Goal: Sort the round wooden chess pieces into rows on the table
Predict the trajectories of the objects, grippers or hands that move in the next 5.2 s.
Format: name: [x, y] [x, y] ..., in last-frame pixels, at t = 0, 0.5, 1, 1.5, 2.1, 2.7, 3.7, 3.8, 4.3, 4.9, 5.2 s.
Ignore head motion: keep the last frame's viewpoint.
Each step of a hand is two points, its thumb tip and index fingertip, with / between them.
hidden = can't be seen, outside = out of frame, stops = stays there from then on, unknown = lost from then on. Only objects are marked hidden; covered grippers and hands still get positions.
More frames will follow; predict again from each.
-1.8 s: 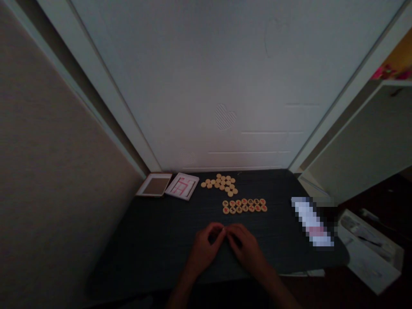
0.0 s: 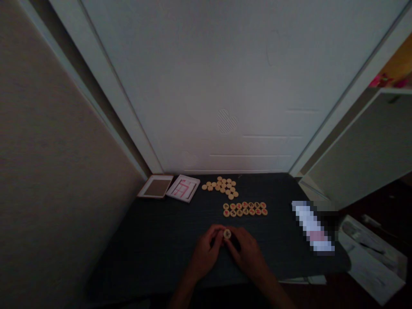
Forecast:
round wooden chess piece: [227, 233] [230, 230] [229, 233] [230, 232] [230, 232] [230, 235] [225, 228] [224, 226] [219, 209] [219, 206] [219, 206]
left hand: [225, 232]/[228, 232] [227, 235]/[230, 228] [227, 234]/[231, 233] [230, 239]/[230, 231] [228, 236]/[229, 232] [229, 243]/[231, 233] [226, 235]/[226, 224] [224, 231]/[223, 222] [219, 213]/[218, 206] stops
right hand: [228, 241]/[225, 231] [231, 238]/[227, 226] [229, 239]/[226, 231] [232, 235]/[227, 230] [231, 236]/[228, 234] [228, 236]/[232, 244] [235, 234]/[233, 240] [236, 233]/[234, 241] [236, 232]/[234, 238] [243, 227]/[238, 229] [265, 209]/[265, 203]

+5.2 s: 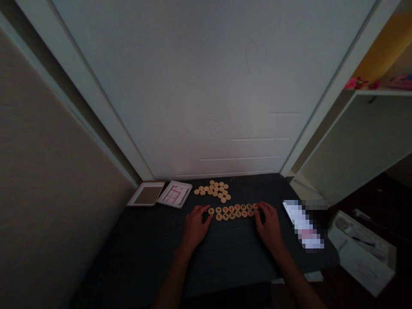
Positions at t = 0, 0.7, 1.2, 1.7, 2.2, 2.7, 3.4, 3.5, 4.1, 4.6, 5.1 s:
round wooden chess piece: [202, 192] [202, 192] [202, 192] [203, 194] [200, 222] [214, 240] [220, 238] [220, 239] [221, 234] stops
left hand: [211, 215]/[211, 207] [211, 216]/[212, 210] [209, 215]/[211, 206] [202, 207]/[208, 196] [200, 226]/[203, 219] [215, 245]/[217, 238] [220, 244]/[222, 241] [220, 243]/[223, 240] [221, 236]/[223, 234] [220, 236]/[221, 237] [219, 235]/[220, 233]
right hand: [256, 211]/[256, 205] [255, 212]/[255, 206] [256, 211]/[256, 206] [259, 213]/[258, 208] [247, 224]/[244, 218] [225, 242]/[219, 239] [223, 244]/[221, 240] [224, 244]/[221, 240] [223, 242]/[221, 235] [222, 244]/[222, 239] [223, 244]/[220, 231]

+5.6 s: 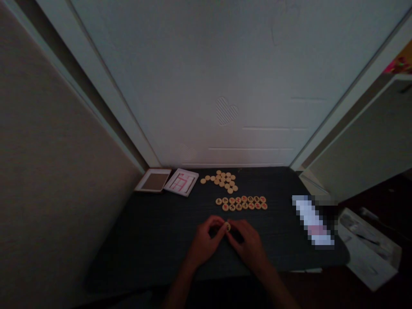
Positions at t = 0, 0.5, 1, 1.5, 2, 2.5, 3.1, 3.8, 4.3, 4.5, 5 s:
left hand: [226, 226]/[227, 225] [227, 227]/[227, 227] [226, 227]/[227, 223] [227, 227]/[227, 222] [229, 229]/[230, 225] [232, 234]/[232, 226] [229, 230]/[229, 222] [231, 232]/[228, 226] [231, 233]/[232, 227] [232, 235]/[232, 228] [222, 227]/[221, 219]
right hand: [229, 234]/[227, 224] [228, 235]/[226, 226] [231, 234]/[226, 222] [232, 230]/[228, 222] [232, 230]/[230, 225] [232, 228]/[231, 227] [233, 230]/[230, 223] [234, 227]/[229, 223] [231, 229]/[230, 227] [231, 229]/[230, 228] [237, 223]/[233, 220]

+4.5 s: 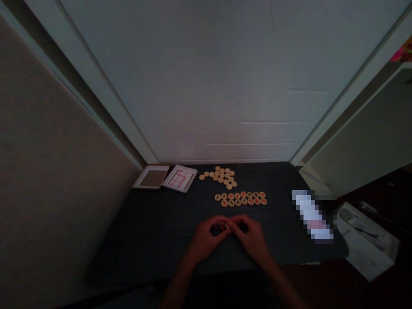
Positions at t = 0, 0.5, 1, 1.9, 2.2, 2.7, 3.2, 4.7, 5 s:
round wooden chess piece: [228, 225] [220, 217] [216, 206] stops
round wooden chess piece: [202, 178] [202, 178] [202, 178] [202, 178] [203, 177] [203, 192] [213, 211] [229, 219] [228, 219]
left hand: [231, 231]/[231, 223] [221, 222]/[220, 214] [217, 210]/[215, 205] [218, 208]/[215, 203] [205, 191]/[209, 180] [199, 210]/[207, 193] [212, 222]/[216, 213] [225, 222]/[228, 218] [226, 221]/[229, 219]
right hand: [230, 224]/[229, 224] [236, 219]/[232, 216] [236, 219]/[232, 216] [236, 219]/[232, 217] [236, 219]/[232, 217] [237, 218]/[232, 217] [236, 219]/[231, 217] [231, 223]/[228, 220] [231, 223]/[228, 220]

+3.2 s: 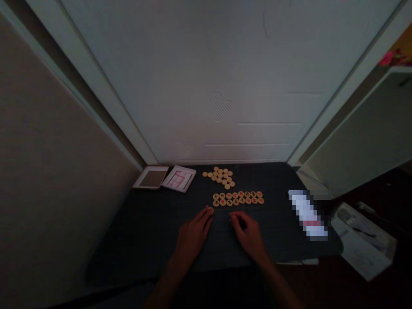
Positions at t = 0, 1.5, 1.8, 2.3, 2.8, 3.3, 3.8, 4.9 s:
round wooden chess piece: [210, 210] [225, 218] [224, 217] [225, 220] [226, 222] [226, 218] stops
left hand: [210, 221]/[214, 212] [222, 221]/[225, 217] [223, 220]/[226, 217] [227, 226]/[228, 217] [229, 227]/[229, 219] [227, 224]/[227, 216] stops

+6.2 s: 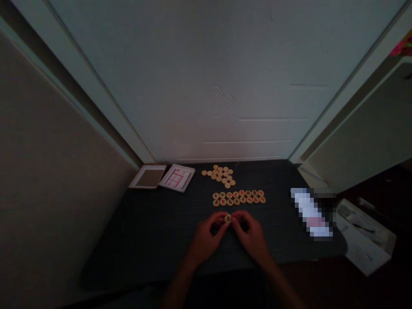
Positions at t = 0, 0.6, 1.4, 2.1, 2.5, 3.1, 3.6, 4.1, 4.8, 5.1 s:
round wooden chess piece: [228, 219] [226, 219] [220, 213] [208, 196] stops
round wooden chess piece: [232, 183] [232, 183] [232, 183] [232, 183] [232, 183] [234, 183] [239, 179] [228, 215] [223, 222] [223, 223]
left hand: [228, 224]/[229, 215] [225, 220]/[226, 217] [220, 214]/[220, 210] [208, 196]/[206, 195] [208, 195]/[206, 194] [205, 211]/[206, 210] [206, 212]/[207, 212] [217, 221]/[219, 216] [222, 227]/[224, 220] [221, 227]/[223, 224]
right hand: [232, 219]/[231, 218] [228, 226]/[225, 219] [230, 225]/[228, 215] [230, 226]/[228, 218] [235, 219]/[230, 214] [233, 183]/[233, 183] [239, 181]/[237, 180] [229, 222]/[226, 215] [227, 230]/[221, 223] [226, 229]/[222, 224]

